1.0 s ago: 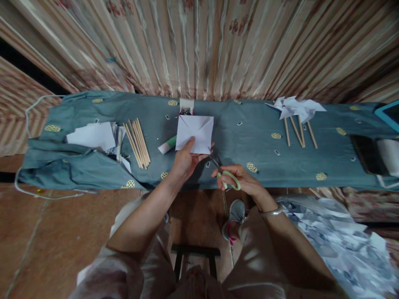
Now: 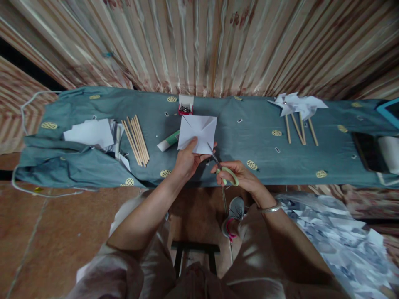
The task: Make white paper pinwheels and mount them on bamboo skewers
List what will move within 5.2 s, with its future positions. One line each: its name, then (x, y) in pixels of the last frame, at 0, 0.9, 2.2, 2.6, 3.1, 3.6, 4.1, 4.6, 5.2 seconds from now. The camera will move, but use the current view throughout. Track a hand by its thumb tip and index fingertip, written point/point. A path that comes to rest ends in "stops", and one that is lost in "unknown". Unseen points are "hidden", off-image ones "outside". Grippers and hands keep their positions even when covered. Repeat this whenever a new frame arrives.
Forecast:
white paper square with diagonal cuts: (197, 135) (196, 134) (201, 138) (202, 138) (201, 138) (201, 138) (198, 135) (209, 143) (212, 144)
green-handled scissors: (220, 168) (219, 167) (219, 166) (219, 166) (219, 166) (219, 166) (222, 166) (249, 149) (251, 141)
left hand: (199, 137)/(203, 133) (198, 137)/(202, 133) (201, 139)/(204, 134) (202, 141)/(205, 135) (201, 140)/(204, 135) (200, 140)/(203, 134) (198, 137)/(202, 134) (209, 143)/(215, 141) (229, 164)/(231, 172)
right hand: (218, 174)/(213, 176) (216, 178)/(214, 175) (214, 177)/(214, 174) (214, 178)/(214, 174) (213, 177)/(213, 173) (213, 178)/(214, 173) (217, 181)/(218, 175) (252, 158)/(255, 149) (252, 148)/(258, 144)

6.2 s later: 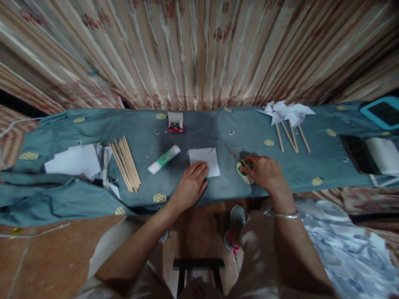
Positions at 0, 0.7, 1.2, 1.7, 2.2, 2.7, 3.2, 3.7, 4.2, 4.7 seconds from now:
green and white glue stick: (164, 159) (164, 159) (164, 159) (164, 159) (164, 159) (164, 159) (165, 160) (184, 160) (210, 173) (233, 166)
white glue stick cap: (153, 169) (153, 169) (153, 169) (153, 169) (153, 169) (153, 169) (153, 170) (172, 178) (198, 189) (167, 170)
left hand: (207, 182)/(210, 170) (207, 182)/(209, 169) (206, 183)/(209, 170) (207, 185)/(209, 172) (177, 160)/(178, 147) (119, 153)/(120, 146) (157, 168)/(153, 158) (180, 170)/(182, 170) (207, 185)/(208, 190) (175, 170)/(175, 161)
right hand: (244, 166)/(246, 163) (207, 156)/(214, 139) (215, 148)/(214, 139) (217, 144)/(215, 140) (220, 144)/(220, 140) (219, 145)/(219, 140) (218, 146)/(217, 141) (205, 159)/(204, 154) (210, 174)/(207, 176) (235, 168)/(229, 170)

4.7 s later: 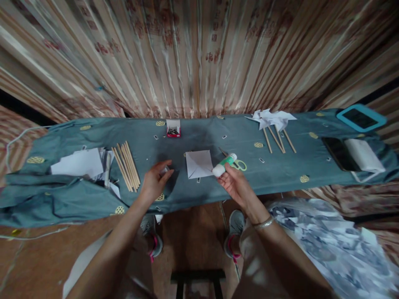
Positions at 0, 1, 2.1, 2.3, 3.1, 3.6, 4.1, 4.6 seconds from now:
green and white glue stick: (225, 164) (211, 153) (204, 152) (204, 152) (198, 155) (198, 158) (202, 156) (206, 155)
left hand: (172, 170)/(172, 162) (201, 187)/(203, 171) (204, 189)/(202, 172) stops
right hand: (225, 164)/(221, 167) (204, 160)/(210, 159) (200, 161)/(206, 158) (199, 161)/(205, 158) (196, 164)/(200, 158) (197, 167)/(200, 160) (200, 166)/(204, 160) (201, 164)/(206, 160)

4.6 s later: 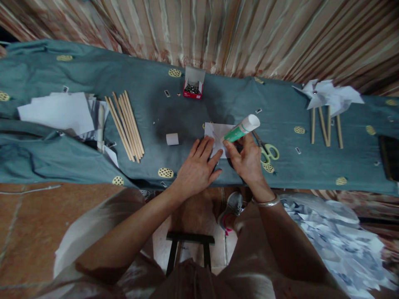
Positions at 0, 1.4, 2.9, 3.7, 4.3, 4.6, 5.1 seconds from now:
green and white glue stick: (241, 130) (236, 124) (237, 127) (236, 123) (273, 121) (269, 124) (233, 133)
white glue stick cap: (172, 139) (172, 139) (172, 139) (172, 139) (172, 139) (174, 139) (200, 140)
left hand: (221, 172)/(221, 152) (222, 172)/(222, 152) (221, 172)/(221, 152) (221, 172)/(222, 152) (220, 168)/(223, 149) (180, 148)/(181, 128) (203, 148)/(202, 135)
right hand: (225, 142)/(231, 137) (221, 137)/(227, 134) (224, 142)/(229, 139) (221, 137)/(228, 135) (260, 123)/(259, 127) (264, 124)/(258, 129) (236, 132)/(232, 133)

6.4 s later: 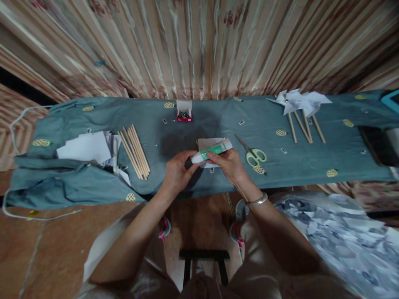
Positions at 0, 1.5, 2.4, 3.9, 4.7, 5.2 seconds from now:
white paper square with diagonal cuts: (211, 148) (219, 152) (228, 161) stops
green and white glue stick: (212, 151) (171, 146) stops
white glue stick cap: (196, 159) (160, 154) stops
left hand: (200, 163)/(198, 154) (218, 168)/(217, 169) (220, 178)/(223, 173) (220, 172)/(225, 170) stops
right hand: (206, 154)/(208, 153) (225, 170)/(220, 162) (233, 176)/(229, 176) (233, 170)/(228, 170) (231, 173)/(225, 172) (231, 173)/(226, 172)

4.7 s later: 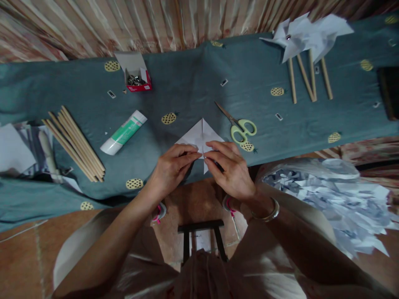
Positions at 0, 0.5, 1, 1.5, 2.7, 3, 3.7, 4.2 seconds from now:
white paper square with diagonal cuts: (203, 146) (203, 146) (202, 145) (202, 139) (192, 146) (195, 148) stops
left hand: (194, 160)/(204, 156) (194, 159)/(204, 156) (194, 160)/(204, 156) (194, 160)/(201, 158) (190, 170)/(194, 165) (191, 171)/(193, 168) (190, 173)/(198, 166) (192, 172)/(198, 166)
right hand: (208, 159)/(202, 158) (209, 160)/(203, 159) (213, 156)/(200, 149) (202, 160)/(190, 150) (211, 167)/(198, 156) (209, 167)/(200, 161) (203, 159)/(201, 161) (204, 160)/(199, 159)

